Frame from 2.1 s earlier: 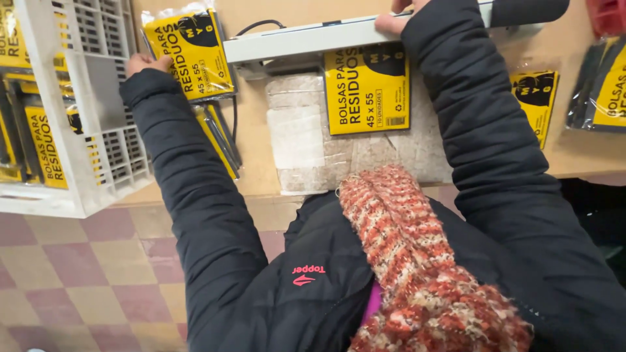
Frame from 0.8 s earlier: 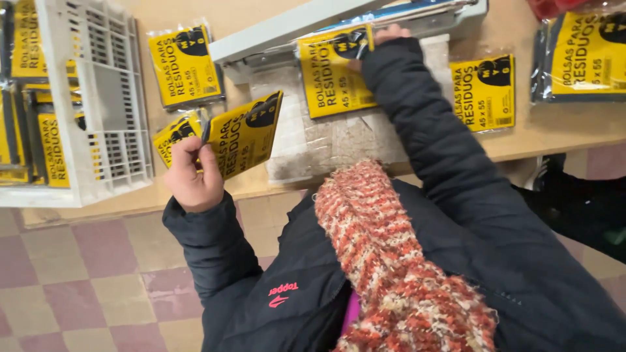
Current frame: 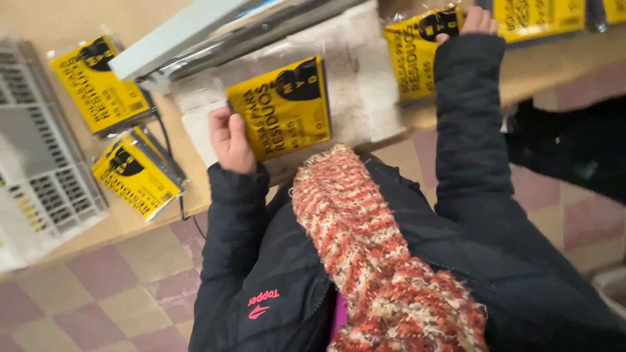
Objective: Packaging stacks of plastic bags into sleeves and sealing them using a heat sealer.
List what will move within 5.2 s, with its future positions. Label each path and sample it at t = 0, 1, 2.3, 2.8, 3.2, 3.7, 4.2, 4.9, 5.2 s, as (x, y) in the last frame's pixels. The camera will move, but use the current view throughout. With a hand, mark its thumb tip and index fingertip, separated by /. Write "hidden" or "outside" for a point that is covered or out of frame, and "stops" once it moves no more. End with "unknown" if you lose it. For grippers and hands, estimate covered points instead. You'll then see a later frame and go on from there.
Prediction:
grey heat sealer with lever arm: (230, 24) (285, 30) (247, 31) (237, 27) (205, 39) stops
yellow pack of trash bags: (425, 54) (409, 67) (409, 67) (409, 67) (409, 67) hidden hidden hidden hidden
yellow pack of trash bags: (281, 108) (290, 89) (285, 78) (285, 78) (289, 75) (429, 73) (410, 73) stops
yellow pack of trash bags: (100, 83) (100, 83) (60, 87) (215, 148) (223, 144) (251, 130) (269, 125) (265, 106) (273, 99)
left hand: (236, 118)/(236, 114) (249, 78)/(242, 76) (47, 96)/(46, 93) (181, 156)/(180, 156) (188, 151)/(187, 152) (214, 142)/(211, 141) (232, 132)/(230, 132) (233, 94)/(221, 96) (233, 92)/(223, 98)
right hand: (436, 38)/(457, 18) (286, 10)/outside (285, 11)/outside (299, 13)/(307, 4) (309, 58)/(321, 40) (454, 57)/(463, 42) (381, 66)/(395, 44) (263, 59)/(279, 58) unknown

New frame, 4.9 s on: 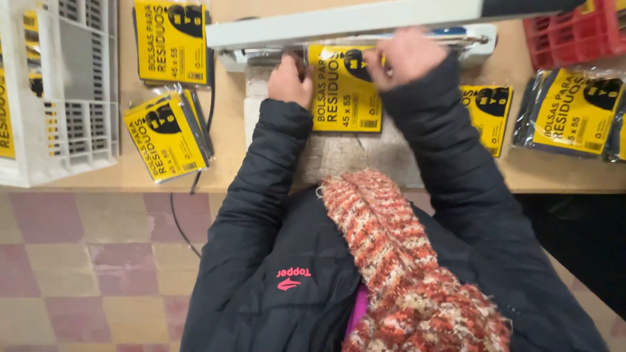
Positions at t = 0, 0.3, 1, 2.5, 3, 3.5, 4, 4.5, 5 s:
grey heat sealer with lever arm: (357, 22) (355, 18) (352, 11) (378, 34) (378, 34) (378, 34) (378, 34) (389, 36) (397, 38)
yellow pack of trash bags: (345, 88) (350, 84) (349, 71) (400, 82) (504, 131) (567, 137) stops
yellow pack of trash bags: (171, 42) (171, 42) (168, 30) (298, 118) (341, 116) (351, 114) (351, 102) (354, 98) (377, 94)
left hand: (311, 65)/(299, 64) (312, 63)/(302, 66) (163, 26)/(120, 16) (247, 117)/(247, 113) (294, 107)/(293, 102) (309, 94)/(305, 89) (307, 69)/(299, 73) (309, 68)/(303, 76) (197, 36)/(153, 25)

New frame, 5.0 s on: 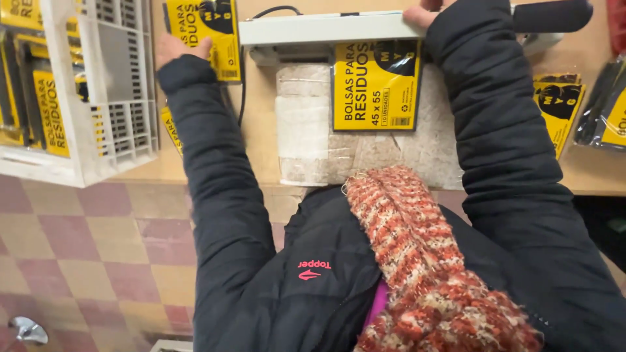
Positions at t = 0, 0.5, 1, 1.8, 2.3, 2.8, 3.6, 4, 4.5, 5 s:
grey heat sealer with lever arm: (393, 26) (395, 29) (398, 32) (379, 29) (379, 29) (379, 29) (382, 27) (383, 38) (383, 27) (375, 39)
yellow pack of trash bags: (376, 85) (376, 85) (376, 85) (426, 81) (511, 110) (521, 117) stops
yellow pack of trash bags: (203, 39) (207, 43) outside (357, 122) (395, 135) (360, 109) (360, 92) (355, 95) stops
left hand: (202, 35)/(160, 26) (193, 43)/(184, 43) (150, 3)/outside (274, 119)/(266, 101) (330, 122)/(330, 109) (319, 78)/(316, 85) (323, 66)/(316, 67) (303, 77)/(296, 83) (183, 124)/(160, 130) (157, 132)/(151, 135)
right hand: (406, 3)/(423, 1) (405, 16)/(423, 12) (407, 17)/(422, 15) (453, 74)/(471, 51) (505, 95)/(547, 72) (392, 60)/(397, 59) (382, 21)/(409, 12) (389, 32)/(409, 26) (392, 21)/(407, 20) (380, 28)/(398, 26)

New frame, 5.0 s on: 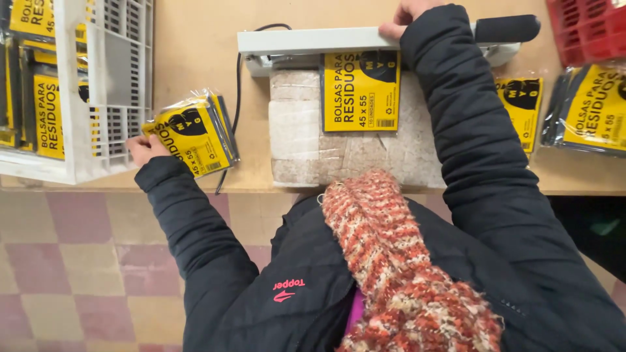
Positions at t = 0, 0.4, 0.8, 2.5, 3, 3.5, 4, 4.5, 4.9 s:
grey heat sealer with lever arm: (377, 38) (384, 23) (384, 17) (380, 38) (399, 25) (377, 34) (382, 35) (393, 26) (393, 26)
yellow pack of trash bags: (361, 91) (361, 91) (380, 75) (531, 106) stops
yellow pack of trash bags: (189, 138) (192, 144) (319, 112) (369, 95) (372, 93) (372, 93) (372, 93) (370, 85) (421, 85)
yellow pack of trash bags: hidden hidden hidden (195, 139) (195, 139) (195, 139) (204, 137) (204, 146) (282, 100)
left hand: (153, 133)/(146, 136) (149, 138)/(143, 136) (212, 114)/(209, 114) (329, 72)/(319, 74) (206, 113)/(188, 120) (180, 133)/(166, 140) (172, 131)/(166, 133) (169, 144)/(163, 141) (188, 110)/(184, 109)
right hand: (382, 26)/(399, 24) (406, 20)/(405, 21) (405, 62)/(423, 46) (380, 21)/(402, 10) (400, 26)/(405, 18) (240, 105)/(253, 97) (173, 110)/(189, 106) (395, 75)/(420, 64) (438, 78)/(449, 58)

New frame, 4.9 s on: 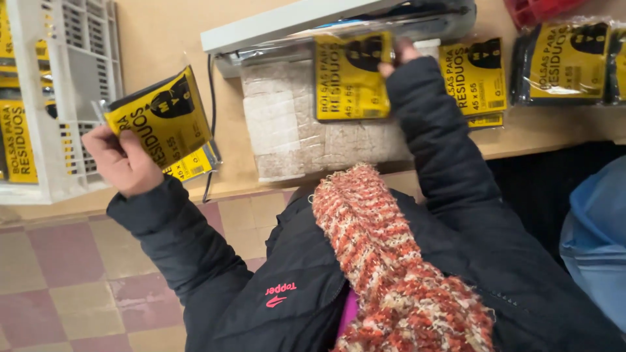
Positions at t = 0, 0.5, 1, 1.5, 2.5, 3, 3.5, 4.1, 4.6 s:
grey heat sealer with lever arm: (337, 17) (337, 17) (337, 17) (337, 17) (332, 36) (338, 39) (343, 36) (349, 37) (331, 5)
yellow pack of trash bags: (353, 76) (489, 67) (493, 88) stops
yellow pack of trash bags: (161, 119) (295, 115) (331, 96) (337, 115) (329, 90) (340, 93) (340, 93) (340, 93) (352, 82)
left hand: (122, 133)/(117, 132) (241, 119)/(234, 114) (291, 76)/(284, 76) (284, 89)/(271, 91) (286, 67)/(279, 75) (265, 101)/(254, 105) (163, 134)/(154, 143) (338, 119)/(314, 90) (338, 121)/(323, 87)
right hand: (381, 65)/(388, 43) (506, 45)/(538, 36) (360, 45)/(365, 43) (379, 92)/(381, 89) (339, 23)/(355, 16) (347, 27)/(364, 20) (352, 23)/(368, 16) (358, 23)/(370, 15) (372, 74)/(391, 54)

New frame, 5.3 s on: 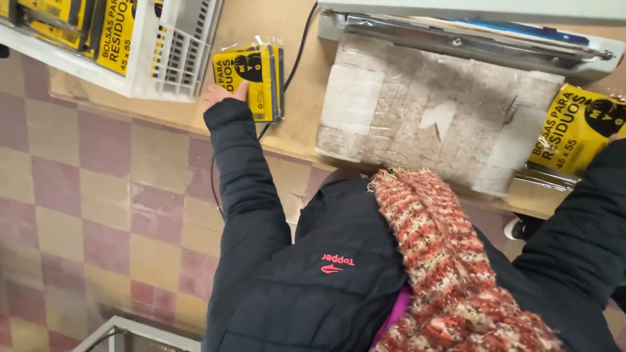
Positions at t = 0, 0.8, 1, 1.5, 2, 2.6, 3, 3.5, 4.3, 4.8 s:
grey heat sealer with lever arm: (479, 22) (479, 22) (479, 22) (479, 22) (472, 44) (483, 39) (494, 31) (504, 35) outside outside
yellow pack of trash bags: (577, 132) outside stops
yellow pack of trash bags: (245, 83) (430, 107) (441, 99) (440, 86) (433, 92) (446, 90) (446, 90) (446, 90) (454, 116) (455, 127)
left hand: (245, 82)/(215, 80) (376, 95)/(380, 81) (404, 64)/(403, 63) (407, 48)/(398, 51) (408, 51)/(401, 52) (423, 54)/(414, 51) (420, 69)/(417, 49) (426, 70)/(411, 62) (435, 113)/(437, 99) (454, 88)/(453, 85)
right hand: (575, 105)/(585, 92) (437, 101)/(444, 79) (475, 87)/(480, 81) (489, 58)/(495, 61) (476, 26)/(505, 17) (480, 34)/(495, 31) (481, 34)/(496, 33) (481, 35)/(496, 34) (472, 111)/(503, 95) (481, 125)/(506, 108)

